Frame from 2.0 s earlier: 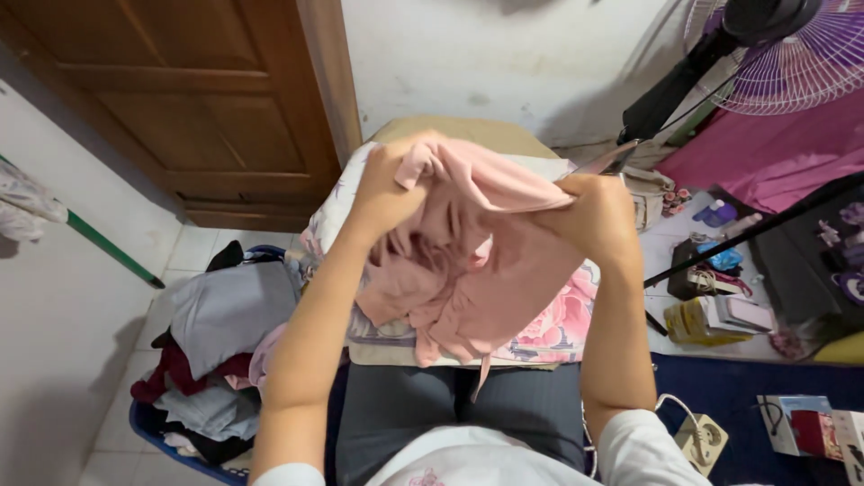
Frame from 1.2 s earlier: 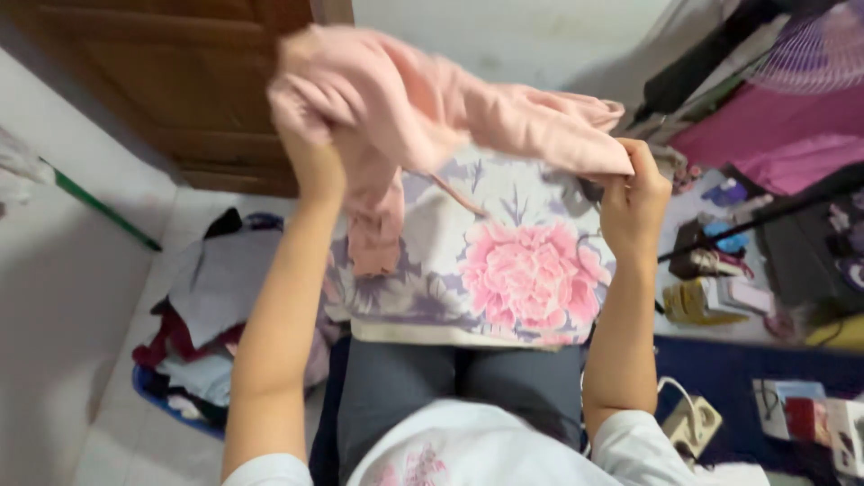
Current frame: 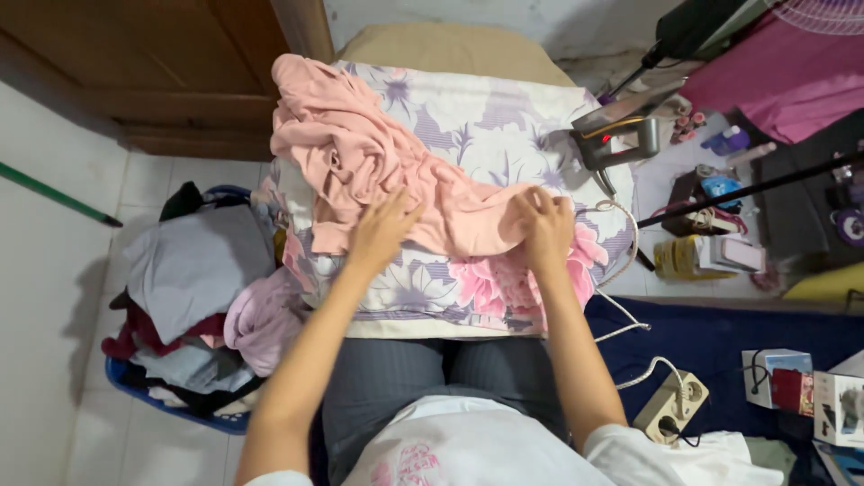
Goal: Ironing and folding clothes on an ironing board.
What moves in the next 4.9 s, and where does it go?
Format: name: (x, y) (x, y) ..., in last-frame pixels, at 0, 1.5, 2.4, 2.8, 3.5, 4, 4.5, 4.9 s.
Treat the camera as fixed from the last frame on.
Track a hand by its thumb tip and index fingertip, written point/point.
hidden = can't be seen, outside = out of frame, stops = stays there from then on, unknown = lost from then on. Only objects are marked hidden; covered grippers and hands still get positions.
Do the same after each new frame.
pink hoodie: (385, 175) (366, 171) (368, 175) (369, 174) (360, 180) (364, 171) (359, 178) (365, 180)
left hand: (403, 226)/(420, 199) (443, 205)/(444, 176) (444, 210)/(444, 177) (437, 207)/(438, 173) (472, 215)/(485, 205) (486, 209)/(492, 178) (471, 254)/(477, 249) (475, 266)/(484, 264)
right hand: (523, 220)/(514, 196) (547, 205)/(563, 218) (551, 207)/(550, 226) (602, 203)/(591, 194) (567, 214)/(559, 230) (569, 215)/(580, 211) (570, 218)/(574, 219) (576, 223)/(577, 211)

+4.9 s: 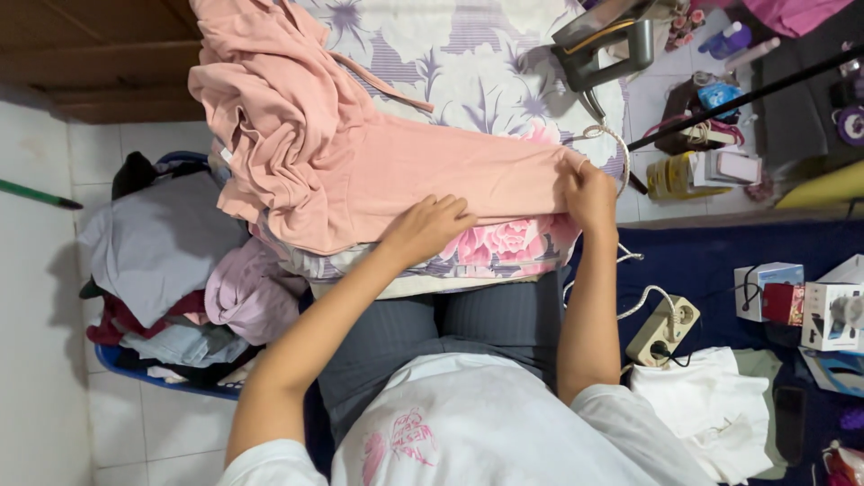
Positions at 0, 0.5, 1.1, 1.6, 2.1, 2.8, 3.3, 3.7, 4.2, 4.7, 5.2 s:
pink hoodie: (324, 142) (328, 146) (332, 160) (323, 154) (309, 154) (308, 148) (315, 148) (320, 155) (331, 146) (326, 151) (321, 150)
left hand: (456, 227)/(466, 223) (396, 246)/(390, 229) (356, 268)/(376, 256) (474, 190)/(508, 170) (484, 156)/(477, 149) (491, 169)/(500, 156) (512, 191)/(523, 157) (495, 193)/(508, 156) (398, 169)/(389, 132) (415, 177)/(392, 138) (419, 174)/(402, 138)
right hand: (563, 166)/(564, 153) (562, 164)/(578, 167) (561, 168)/(570, 163) (551, 174)/(572, 181) (558, 175)/(558, 168) (548, 153)/(554, 145) (548, 173)/(569, 159) (482, 171)/(501, 141) (505, 175)/(538, 144) (464, 181)/(484, 144) (475, 183)/(493, 149)

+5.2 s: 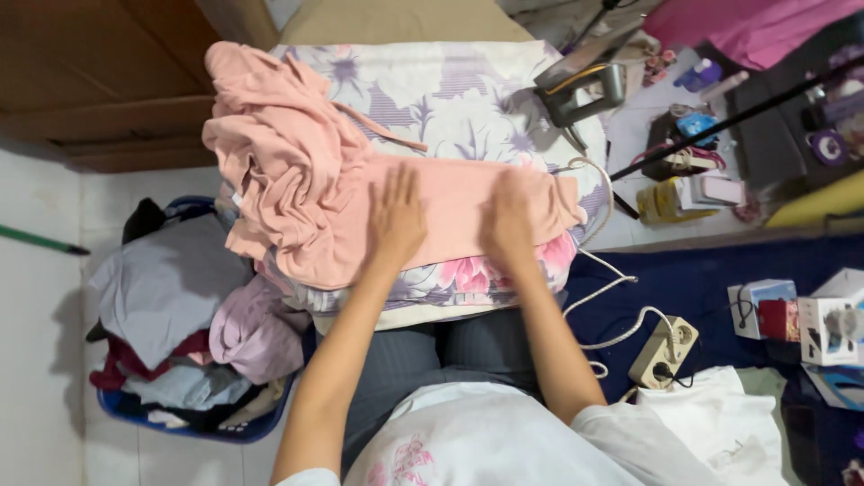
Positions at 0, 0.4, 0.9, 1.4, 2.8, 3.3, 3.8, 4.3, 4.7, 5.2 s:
gray electric iron: (581, 86) (581, 86) (581, 86) (581, 86) (570, 62) (451, 198) (425, 227) (414, 241) (381, 246) (407, 232)
left hand: (427, 200)/(411, 167) (469, 220)/(477, 186) (524, 221)/(541, 194) (528, 223)/(542, 198) (445, 206)/(439, 168) (393, 209)/(375, 177) (361, 223)/(347, 193) (333, 251)/(327, 223) stops
right hand: (480, 206)/(496, 175) (516, 211)/(531, 182) (550, 203)/(575, 187) (557, 200)/(569, 199) (574, 77)/(587, 70) (449, 184)/(487, 180) (420, 228)/(450, 210) (413, 248)/(442, 227) (381, 250)/(413, 229) (403, 235)/(434, 214)

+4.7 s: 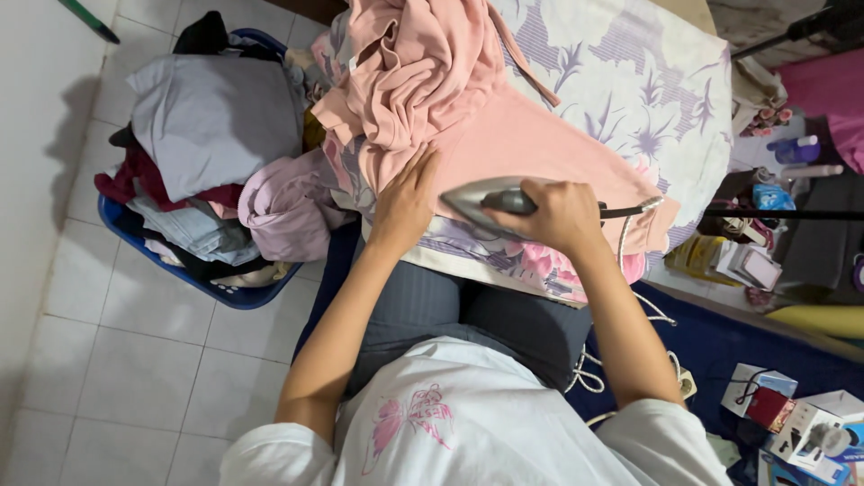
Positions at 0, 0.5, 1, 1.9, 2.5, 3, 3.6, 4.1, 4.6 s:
gray electric iron: (499, 208) (527, 204) (524, 170) (495, 179) (500, 172) (517, 159) (570, 203) (525, 186) (550, 176)
left hand: (427, 183)/(435, 150) (431, 183)/(437, 152) (428, 189)/(439, 157) (426, 196)/(442, 155) (442, 192)/(457, 156) (441, 197)/(457, 157) (481, 199)/(466, 155) (454, 193)/(441, 153) (460, 192)/(446, 150)
right hand: (491, 209)/(530, 200) (515, 202)/(555, 193) (509, 150)/(555, 160) (513, 151)/(526, 163) (520, 142)/(525, 160) (532, 127)/(548, 141) (571, 181)/(599, 191) (516, 177)/(552, 178) (544, 161)/(574, 168)

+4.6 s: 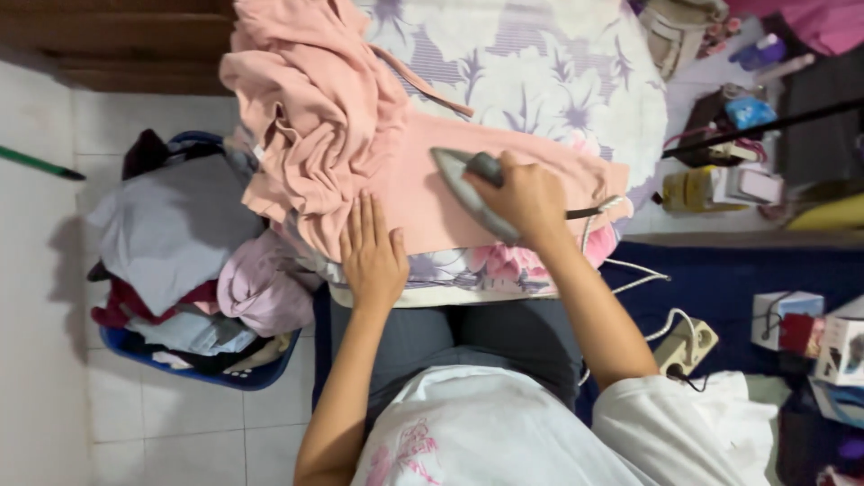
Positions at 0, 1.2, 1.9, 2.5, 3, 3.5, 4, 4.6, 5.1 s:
gray electric iron: (478, 189) (553, 197) (579, 210) (532, 210) (453, 215) (441, 215) (435, 245) (584, 203) (588, 208)
left hand: (399, 229)/(372, 195) (433, 219)/(411, 180) (432, 220)/(410, 180) (423, 224)/(398, 186) (404, 232)/(382, 195) (392, 227)/(375, 193) (395, 217)/(372, 180) (434, 222)/(418, 183) (432, 221)/(419, 182)
right hand: (466, 178)/(499, 174) (549, 175)/(582, 187) (580, 183)/(614, 203) (534, 185)/(563, 191) (448, 193)/(479, 194) (437, 190)/(469, 197) (430, 244)/(459, 238) (585, 183)/(615, 197) (593, 186)/(621, 206)

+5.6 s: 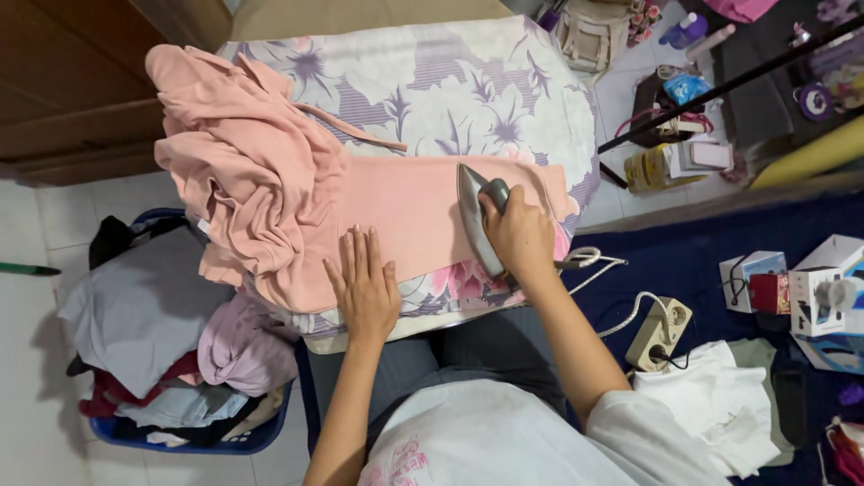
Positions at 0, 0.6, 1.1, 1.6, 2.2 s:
gray electric iron: (485, 219) (519, 212) (609, 105) (567, 89) (559, 102)
left hand: (389, 264)/(369, 229) (393, 266)/(371, 232) (391, 267)/(370, 233) (391, 265)/(368, 230) (399, 250)/(379, 211)
right hand: (481, 196)/(510, 205) (524, 197)/(546, 190) (612, 125)/(625, 121) (573, 108)/(584, 100) (563, 124)/(581, 107)

